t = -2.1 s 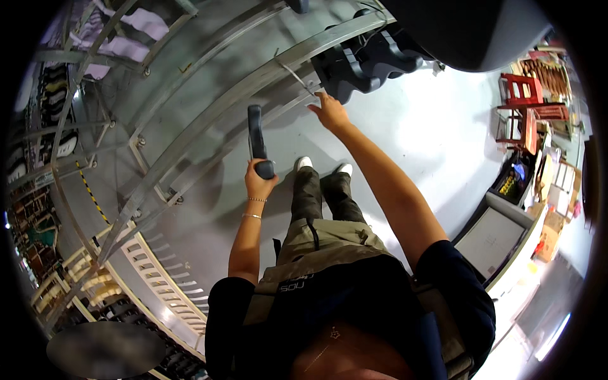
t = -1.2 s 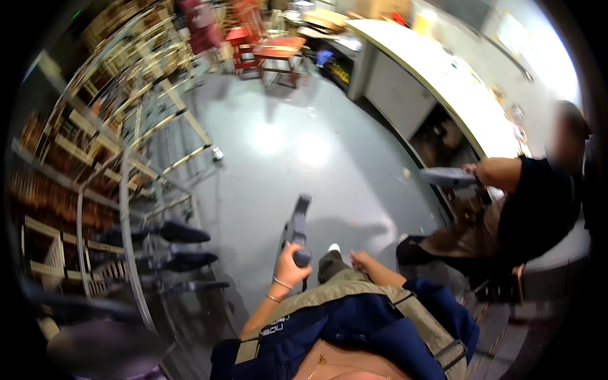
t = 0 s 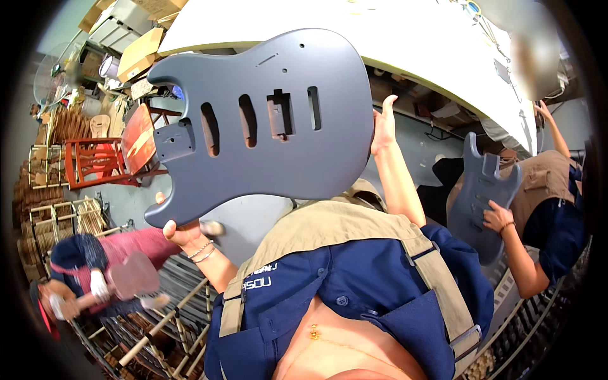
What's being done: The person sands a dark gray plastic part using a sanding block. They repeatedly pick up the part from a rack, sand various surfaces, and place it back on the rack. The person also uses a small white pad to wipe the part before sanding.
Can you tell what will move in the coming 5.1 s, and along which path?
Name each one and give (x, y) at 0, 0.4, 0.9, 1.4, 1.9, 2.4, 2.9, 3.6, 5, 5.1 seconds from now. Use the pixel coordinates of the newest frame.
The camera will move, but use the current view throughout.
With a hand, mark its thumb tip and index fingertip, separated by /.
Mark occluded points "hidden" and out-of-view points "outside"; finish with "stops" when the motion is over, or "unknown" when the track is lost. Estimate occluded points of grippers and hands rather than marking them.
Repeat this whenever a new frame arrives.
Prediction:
dark gray guitar body: (261, 122) (238, 32) (256, 28) (263, 55) (271, 50) (259, 29) (259, 28) hidden (257, 30) (257, 30)
small gray-white pad: hidden hidden (366, 6) (366, 6) (394, 22) outside (259, 7) (255, 13) (260, 16) (260, 16)
left hand: (174, 224)/(163, 198) (139, 113)/(134, 96) (157, 62)/(161, 55) (180, 65)/(190, 60) (186, 61)/(182, 76) (264, 28)/(262, 18) (248, 30)/(240, 23) unknown
right hand: (398, 97)/(356, 108) (359, 23)/(323, 35) (355, 36)/(322, 48) (372, 19)/(381, 22) (391, 27)/(407, 29) outside (269, 28)/(265, 15) (271, 32)/(264, 21) (276, 32)/(267, 20) (276, 32)/(267, 20)

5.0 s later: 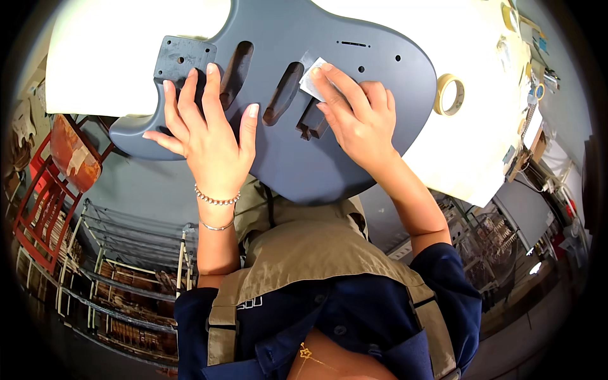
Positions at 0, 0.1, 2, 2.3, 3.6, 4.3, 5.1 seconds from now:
dark gray guitar body: (293, 100) (292, 100) (304, 103) (294, 96) (272, 74) (274, 88) (280, 82)
small gray-white pad: (315, 79) (315, 79) (463, 19) (477, 23) stops
gray and blue sanding sponge: hidden hidden hidden hidden (378, 42) (386, 79) (346, 79)
left hand: (255, 105)/(216, 70) (255, 105)/(215, 70) (254, 101)/(199, 54) (247, 95)/(190, 51) (348, 120)/(265, 16) (309, 95)/(309, 51) unknown
right hand: (328, 101)/(320, 74) (328, 102)/(320, 75) (448, 31)/(462, 19) (464, 21)/(478, 19) outside (390, 109)/(392, 36) (363, 87)/(324, 60)

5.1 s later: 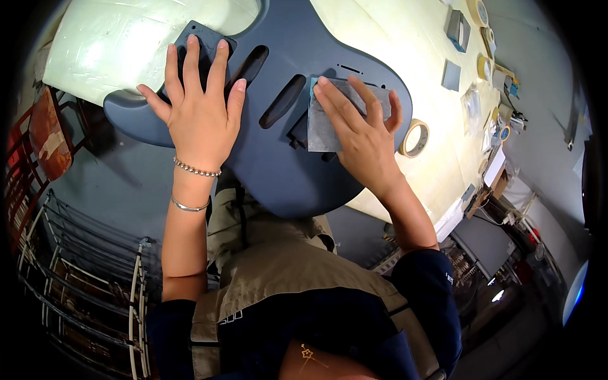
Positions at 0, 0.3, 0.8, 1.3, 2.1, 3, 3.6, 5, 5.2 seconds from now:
dark gray guitar body: (281, 108) (281, 107) (284, 106) (283, 106) (282, 108) (315, 127) (362, 128) (444, 348) (441, 348)
gray and blue sanding sponge: (342, 114) (341, 114) (345, 115) (345, 102) hidden hidden (465, 40) stops
right hand: (352, 123)/(325, 95) (358, 125)/(317, 89) (354, 120)/(328, 94) (361, 117)/(323, 79) (380, 179)/(376, 167) (388, 186)/(378, 157) (375, 175)/(375, 156) (503, 296)/(510, 282) (502, 296)/(510, 274)

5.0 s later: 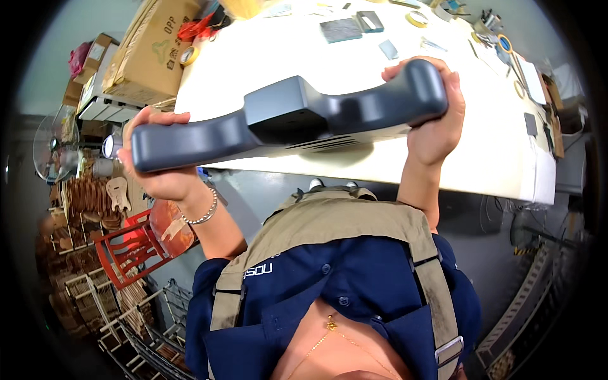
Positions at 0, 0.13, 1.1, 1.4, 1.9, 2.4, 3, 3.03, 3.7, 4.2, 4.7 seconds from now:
dark gray guitar body: (299, 123) (296, 124) (240, 152) (248, 168) (241, 136) (258, 142) (263, 133) (263, 132) (216, 127) (229, 87) (239, 68)
left hand: (117, 159)/(144, 109) (117, 159)/(143, 113) (125, 174)/(128, 152) (137, 223)/(140, 191) (170, 228)/(186, 221) (161, 218)/(172, 209) (167, 204)/(190, 195) (168, 205)/(191, 197) (154, 160)/(166, 126) (116, 129)/(103, 125) (135, 143)/(122, 118)
right hand: (456, 77)/(408, 61) (457, 79)/(403, 61) (321, 130)/(314, 130) (321, 116)/(314, 127) (367, 78)/(338, 74) (379, 71)/(333, 76) (391, 91)/(353, 88) (391, 92)/(354, 89) (309, 94)/(285, 83) (296, 93)/(315, 58) (288, 30)/(280, 19)

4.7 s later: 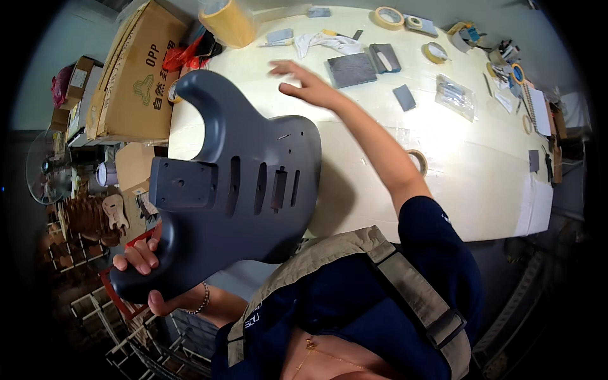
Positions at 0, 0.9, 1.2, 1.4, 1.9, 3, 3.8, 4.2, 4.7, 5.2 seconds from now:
dark gray guitar body: (237, 190) (232, 184) (228, 184) (229, 182) (233, 189) (243, 191) (238, 192) (236, 208) (233, 224) (228, 248)
gray and blue sanding sponge: (351, 69) (295, 144) (239, 121) (235, 107) (245, 103) (311, 147) (261, 215) (268, 192) (230, 266) (191, 311)
left hand: (155, 296)/(125, 263) (142, 281)/(116, 245) (152, 294)/(118, 257) (157, 300)/(122, 262) (168, 304)/(130, 274) (127, 262)/(126, 244) (138, 272)/(129, 251) (156, 289)/(135, 265) (153, 300)/(144, 270) (148, 313)/(147, 269)
right hand: (287, 89)/(275, 66) (289, 176)/(284, 120) (239, 154)/(231, 90) (237, 132)/(240, 77) (231, 116)/(232, 69) (294, 163)/(292, 133) (263, 216)/(255, 172) (254, 222)/(243, 181) (226, 253)/(206, 206) (211, 319)/(166, 267)

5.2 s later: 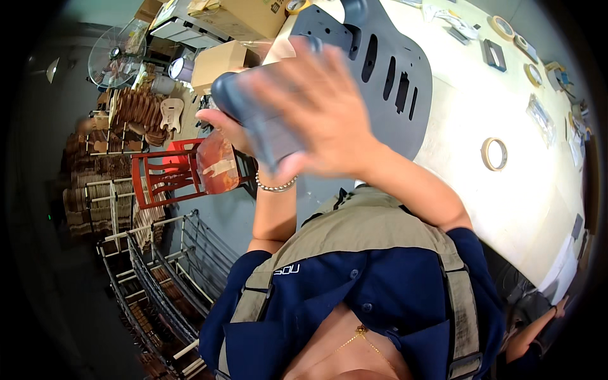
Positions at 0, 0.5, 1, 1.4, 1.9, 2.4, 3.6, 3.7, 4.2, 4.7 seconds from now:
dark gray guitar body: (356, 85) (346, 85) (354, 94) (341, 85) (333, 87) (335, 79) (462, 138) (444, 130) (463, 149) (466, 130)
gray and blue sanding sponge: (280, 119) (350, 128) (372, 145) (408, 147) (381, 169) (408, 98) (560, 151) (514, 142) (523, 153) (494, 119)
left hand: (195, 132)/(239, 73) (193, 114)/(246, 76) (177, 110)/(219, 80) (178, 75)/(212, 61) (182, 70)/(209, 60) (183, 71)/(209, 60) (352, 168)/(364, 83) (330, 159)/(337, 81) (345, 169)/(382, 96) (343, 156)/(376, 79)
right hand: (284, 162)/(273, 69) (335, 164)/(343, 93) (343, 178)/(372, 118) (374, 177)/(401, 128) (372, 189)/(387, 137) (375, 117)/(398, 77) (538, 137)/(529, 93) (525, 139)/(526, 92) (509, 148)/(505, 106) (471, 148)/(507, 94)

